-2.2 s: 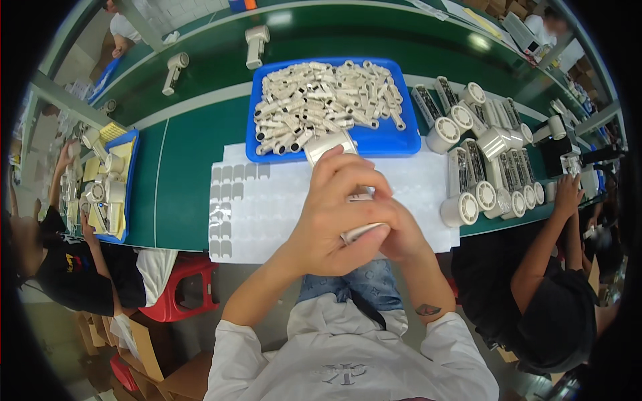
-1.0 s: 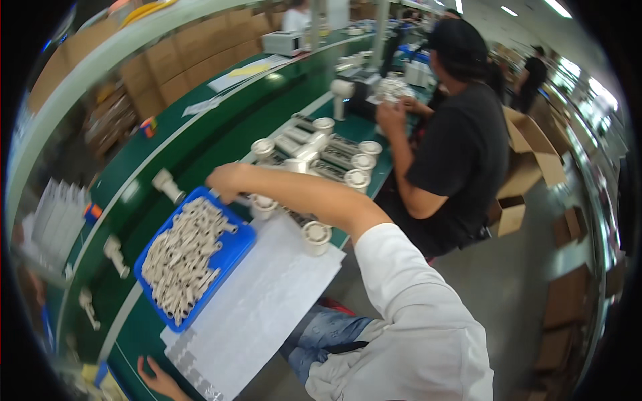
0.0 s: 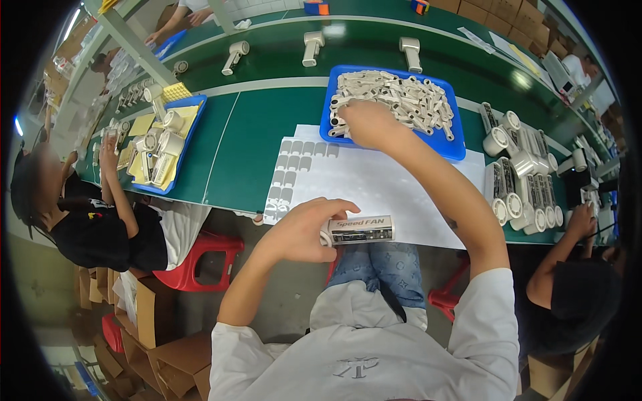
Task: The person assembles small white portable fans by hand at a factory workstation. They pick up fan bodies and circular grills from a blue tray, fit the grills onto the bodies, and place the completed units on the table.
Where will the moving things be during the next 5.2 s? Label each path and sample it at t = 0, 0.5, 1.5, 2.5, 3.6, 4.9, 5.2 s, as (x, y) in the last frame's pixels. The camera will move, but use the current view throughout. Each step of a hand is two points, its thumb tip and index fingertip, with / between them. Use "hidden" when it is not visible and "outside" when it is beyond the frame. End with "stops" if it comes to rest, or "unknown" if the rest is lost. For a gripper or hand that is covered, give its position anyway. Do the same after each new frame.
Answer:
white handheld fan: (353, 230) (419, 200) (429, 168) (408, 161) (413, 184) (407, 237) (396, 269)
white plastic handle cover with round hole: hidden hidden hidden (395, 175) (383, 196) (403, 248) (409, 278)
left hand: (332, 252)/(354, 211) (365, 201)/(380, 182) (376, 181)/(378, 161) (381, 185)/(384, 166) (383, 202)/(379, 177) (392, 261)/(398, 228) (389, 273)/(384, 248)
right hand: (352, 129)/(345, 124) (362, 115)/(364, 111) (389, 103)/(388, 93) (403, 186)/(399, 173) (381, 205)/(382, 179) (412, 258)/(409, 224) (414, 284)/(409, 268)

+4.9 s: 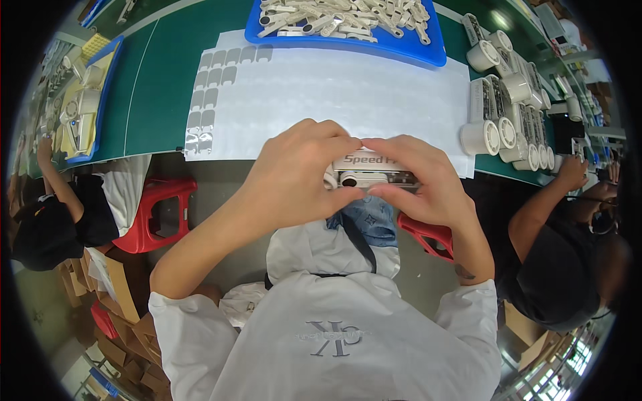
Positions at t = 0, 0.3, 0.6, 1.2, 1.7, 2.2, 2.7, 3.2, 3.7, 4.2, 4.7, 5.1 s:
white handheld fan: (366, 168) (356, 212) (338, 231) (340, 218) (335, 226) (356, 102) (362, 101) (365, 99) (363, 99) (357, 92) (355, 75) (358, 71)
white plastic handle cover with round hole: (363, 179) (374, 217) (349, 237) (350, 227) (348, 236) (374, 113) (361, 112) (361, 107) (360, 106) (359, 93) (364, 84) (367, 78)
left hand: (349, 196)/(355, 151) (346, 212)/(337, 179) (339, 200)/(336, 203) (347, 196)/(345, 197) (328, 205)/(331, 200) (341, 127)/(359, 86) (349, 114)/(359, 83) (354, 116)/(356, 81) (354, 111)/(350, 82) (340, 109)/(351, 68) (361, 90)/(357, 60) (369, 81)/(354, 68)
right hand: (377, 192)/(371, 145) (382, 225)/(374, 202) (343, 259)/(342, 246) (340, 246)/(343, 242) (341, 251)/(341, 240) (373, 126)/(376, 85) (365, 122)/(370, 83) (374, 119)/(374, 83) (371, 117)/(375, 82) (373, 105)/(375, 84) (352, 57)/(372, 67) (362, 39)/(371, 55)

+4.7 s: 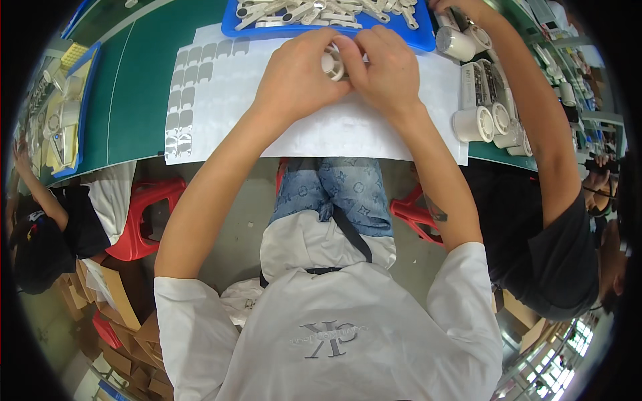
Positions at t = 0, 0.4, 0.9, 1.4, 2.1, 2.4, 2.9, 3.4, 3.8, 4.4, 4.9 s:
white handheld fan: (339, 62) (343, 58) (348, 58) (352, 93) (344, 100) (342, 101) (118, 95) (116, 117) (127, 151) (153, 123) (359, 78)
white plastic handle cover with round hole: (349, 72) (352, 65) (356, 56) (348, 99) (342, 111) (337, 111) (98, 104) (111, 131) hidden hidden hidden
left hand: (346, 78)/(341, 47) (355, 68)/(338, 56) (347, 73)/(343, 48) (330, 103)/(337, 76) (337, 116)/(336, 79) (333, 114)/(334, 77) (108, 100)/(121, 71) (77, 149)/(112, 92) (73, 172)/(107, 114) (126, 102)/(126, 69) (387, 90)/(376, 73)
right hand: (335, 44)/(358, 54) (346, 25)/(356, 41) (342, 33)/(360, 39) (356, 110)/(354, 74) (354, 117)/(352, 81) (353, 118)/(351, 79) (269, 90)/(265, 70) (221, 78)/(219, 67) (202, 86)/(204, 80) (197, 65)/(202, 61) (430, 84)/(452, 43)

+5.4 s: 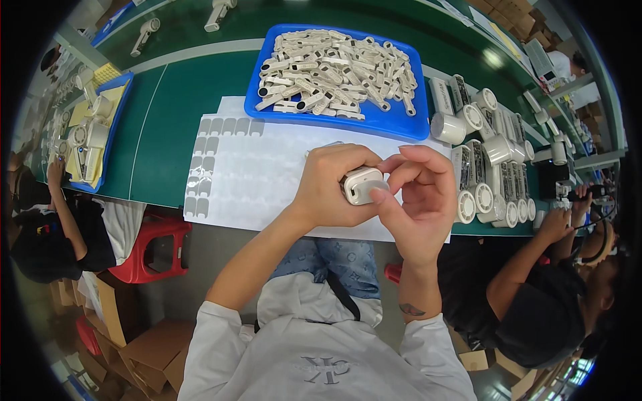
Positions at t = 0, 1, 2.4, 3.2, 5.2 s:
white handheld fan: (363, 185) (360, 183) (181, 195) outside (330, 3)
left hand: (384, 198)/(376, 175) (380, 196)/(374, 174) (372, 193)/(376, 177) (195, 104)/(185, 98) unknown
right hand: (371, 195)/(401, 145) (367, 193)/(395, 143) (386, 158)/(358, 154) (390, 16)/(405, 18) (312, 189)/(319, 156)

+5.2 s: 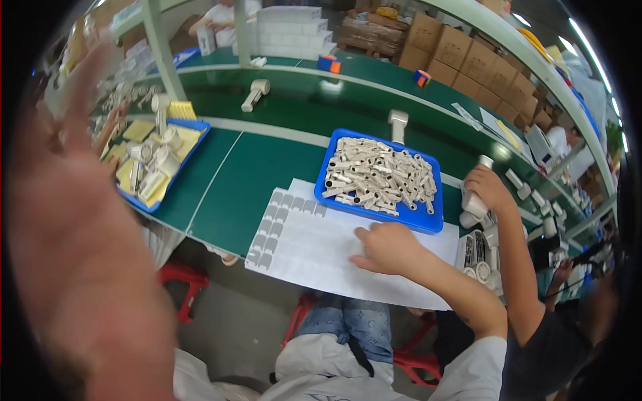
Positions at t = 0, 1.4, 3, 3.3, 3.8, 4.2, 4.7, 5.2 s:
white handheld fan: hidden (372, 235) (367, 233) (364, 232) (360, 252) (363, 246) (249, 199) (260, 242)
white plastic handle cover with round hole: hidden (419, 236) (373, 230) (372, 228) (360, 255) (364, 254) (241, 206) hidden
left hand: (175, 355)/(61, 198) (403, 246)/(414, 222) (359, 246)/(366, 232) (354, 239)/(365, 226) (353, 256)/(357, 235) (356, 259)/(357, 237) (257, 209)/(248, 192) (259, 235)/(258, 219)
right hand: (357, 261)/(363, 239) (416, 244)/(414, 228) (378, 235)/(376, 228) (373, 233)/(372, 224) (363, 262)/(364, 234) (361, 261)/(368, 235) (323, 247)/(323, 228) (300, 213)/(300, 207)

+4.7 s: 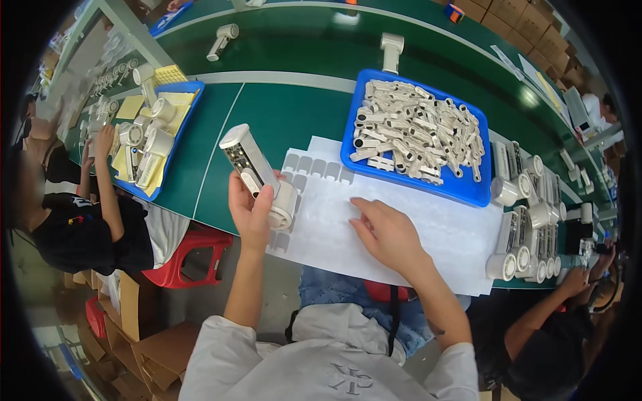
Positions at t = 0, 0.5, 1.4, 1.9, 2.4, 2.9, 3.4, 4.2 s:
white handheld fan: (259, 177) (280, 222) (274, 216) (278, 216) (436, 261) (459, 256) stops
gray sticker: hidden hidden hidden hidden (497, 263) (465, 260) stops
left hand: (271, 187)/(258, 164) (277, 213)/(275, 191) (266, 199)/(274, 183) (263, 200)/(265, 176) (435, 276)/(444, 248) (457, 263)/(461, 248) (461, 262)/(463, 246) (461, 259)/(461, 247)
right hand: (355, 223)/(355, 199) (326, 175)/(326, 167) (312, 173)/(315, 164) (363, 212)/(366, 200) (494, 266)/(511, 256) (465, 268)/(480, 251) (468, 264)/(482, 247) (466, 262)/(480, 248)

